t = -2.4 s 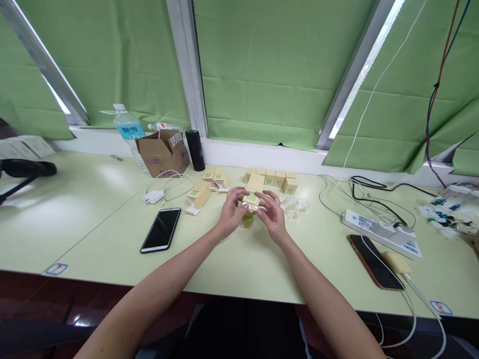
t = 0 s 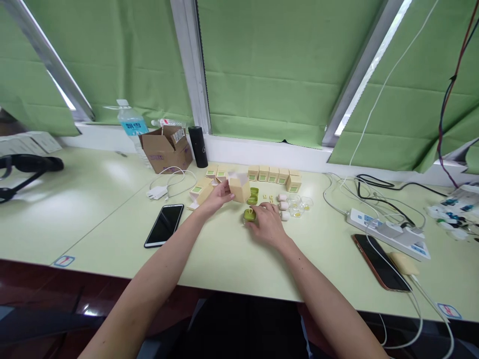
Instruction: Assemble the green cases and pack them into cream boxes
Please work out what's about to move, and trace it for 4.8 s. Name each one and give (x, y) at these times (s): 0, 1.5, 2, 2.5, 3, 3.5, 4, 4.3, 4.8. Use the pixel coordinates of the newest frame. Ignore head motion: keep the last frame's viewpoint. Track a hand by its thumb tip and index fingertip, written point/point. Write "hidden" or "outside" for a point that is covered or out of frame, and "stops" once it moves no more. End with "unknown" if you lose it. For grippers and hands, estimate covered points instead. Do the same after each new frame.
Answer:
cream cardboard box: (237, 189) (254, 216) stops
assembled green case: (250, 215) (274, 199) (261, 202) (256, 206) (254, 211) (253, 213) (254, 213) (254, 213) hidden
left hand: (238, 196)/(239, 183) (252, 213)/(255, 206) (253, 211)/(257, 196) (253, 215)/(258, 195) (254, 216)/(257, 194) (253, 218)/(258, 194) (250, 210)/(254, 199) (250, 204)/(246, 198) (252, 208)/(251, 202)
right hand: (249, 224)/(248, 209) (270, 204)/(275, 191) (260, 209)/(260, 193) (258, 214)/(257, 205) (259, 208)/(255, 210) (256, 209)/(253, 211) (269, 201)/(270, 200) (261, 205)/(266, 202) (259, 208)/(261, 202)

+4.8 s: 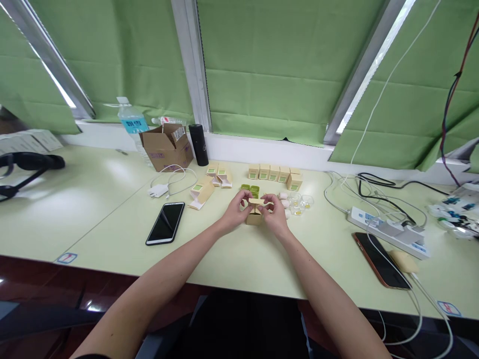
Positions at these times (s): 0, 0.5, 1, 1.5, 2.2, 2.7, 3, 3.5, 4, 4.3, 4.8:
cream cardboard box: (254, 213) (254, 215) (254, 217) (254, 217) (254, 213) (254, 214) (252, 211) (253, 215) (278, 180) (284, 178) (285, 177)
left hand: (253, 206)/(252, 200) (248, 206)/(252, 205) (247, 210)/(249, 212) (247, 211)/(249, 215) (246, 199)/(250, 196) (247, 201)/(250, 203) (243, 198)/(246, 199) stops
right hand: (260, 206)/(262, 200) (263, 210)/(262, 208) (261, 214)/(260, 214) (261, 215)/(260, 219) (262, 212)/(261, 220) (264, 203)/(263, 201) (250, 220)/(252, 202) (257, 220)/(252, 201) (280, 185)/(280, 176) (288, 184)/(283, 174) (284, 188)/(280, 186)

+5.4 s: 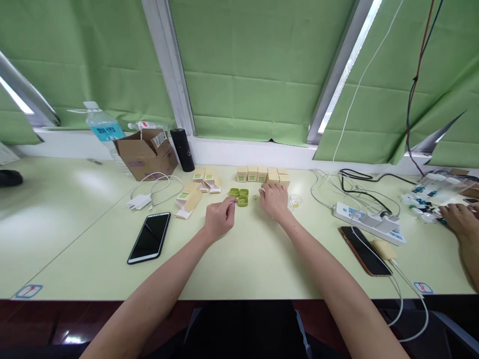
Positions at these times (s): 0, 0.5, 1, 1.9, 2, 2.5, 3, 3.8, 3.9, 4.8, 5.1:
green case shell: (242, 202) (242, 202) (242, 202) (238, 202) (236, 199) (233, 198) (234, 199) (243, 208) stops
small yellow clip: (262, 202) (262, 202) (262, 202) (261, 203) (261, 203) (260, 203) (257, 208) (250, 208) (249, 209) hidden hidden
left hand: (231, 204)/(237, 204) (233, 209)/(236, 210) (233, 211)/(235, 212) (235, 207)/(236, 205) (235, 204)/(233, 198) (235, 203)/(232, 192) (237, 203)/(236, 190) (241, 210)/(248, 197) (242, 212)/(249, 196) (246, 213)/(249, 199) (242, 209)/(246, 195)
right hand: (261, 191)/(262, 192) (237, 229)/(238, 231) (239, 230)/(239, 232) (255, 212)/(253, 213) (260, 211)/(258, 209) (265, 214)/(260, 210) (262, 211)/(256, 205) (252, 207)/(248, 207) (252, 207)/(246, 209) (251, 210)/(245, 215) (249, 209)/(243, 210)

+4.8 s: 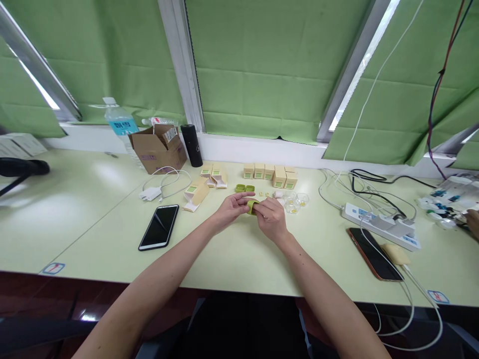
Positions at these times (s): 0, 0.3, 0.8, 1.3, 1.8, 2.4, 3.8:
left hand: (251, 208)/(255, 195) (248, 205)/(252, 191) (248, 205)/(253, 193) (250, 207)/(254, 196) (247, 198)/(247, 188) (252, 202)/(250, 199) (246, 200)/(253, 195)
right hand: (256, 205)/(250, 211) (255, 205)/(248, 205) (257, 204)/(250, 204) (256, 205)/(251, 207) (257, 207)/(250, 197) (254, 205)/(257, 193) (253, 207)/(249, 201)

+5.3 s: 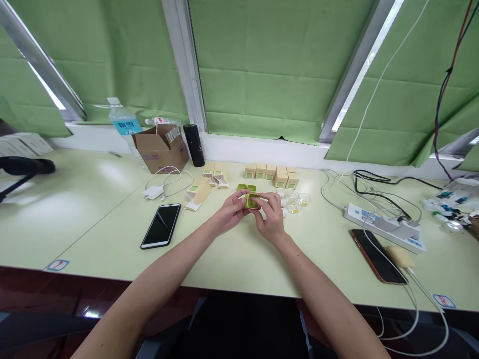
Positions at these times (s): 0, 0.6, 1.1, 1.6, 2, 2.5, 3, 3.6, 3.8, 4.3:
green case shell: (252, 201) (252, 201) (243, 192) (243, 192) (243, 192) (243, 191) (244, 192) (247, 193) stops
white roller: hidden hidden (280, 194) (280, 194) (276, 196) (275, 196) (269, 188) (258, 195) stops
left hand: (247, 201)/(250, 194) (247, 200)/(250, 193) (240, 191)/(239, 186) (240, 192)/(238, 186) (240, 192)/(239, 186) (240, 191)/(239, 186) (242, 194)/(240, 186) (247, 195)/(245, 188) stops
right hand: (254, 208)/(248, 201) (253, 208)/(247, 199) (289, 193)/(286, 191) (281, 214)/(280, 205) (273, 198)/(274, 199) (275, 196)/(275, 198) (268, 190)/(273, 187) (254, 198)/(255, 195) (253, 198)/(253, 197) (253, 198)/(251, 198)

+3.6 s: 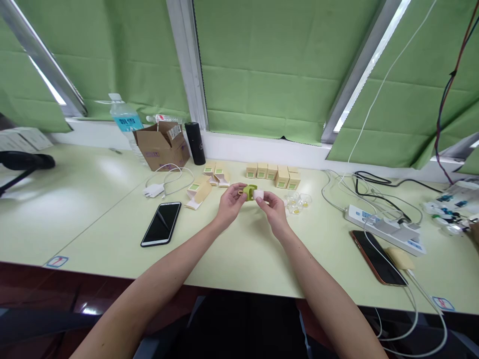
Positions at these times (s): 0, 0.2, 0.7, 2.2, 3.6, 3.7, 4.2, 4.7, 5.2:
green case shell: (249, 192) (249, 193) (251, 194) (250, 198) (248, 199) (248, 200) (241, 187) (244, 189) (240, 187)
white roller: (259, 194) (257, 196) (258, 197) (253, 201) (250, 200) (250, 201) (244, 190) (246, 192) (243, 189)
clear plastic cover: (293, 197) (293, 197) (293, 197) (293, 197) (293, 197) (293, 197) (284, 198) (276, 199) (267, 200)
left hand: (249, 194)/(246, 187) (249, 193)/(247, 188) (251, 195)/(248, 190) (254, 200)/(259, 194) (254, 202)/(256, 197) (254, 203)/(257, 196) (240, 190)/(244, 185) (242, 191)/(246, 187) (238, 189)/(241, 183)
right hand: (256, 197)/(256, 195) (254, 198)/(254, 196) (255, 198)/(252, 198) (256, 204)/(251, 197) (254, 205)/(248, 194) (255, 205)/(249, 194) (284, 195)/(279, 190) (282, 195)/(281, 205) (266, 200)/(261, 197)

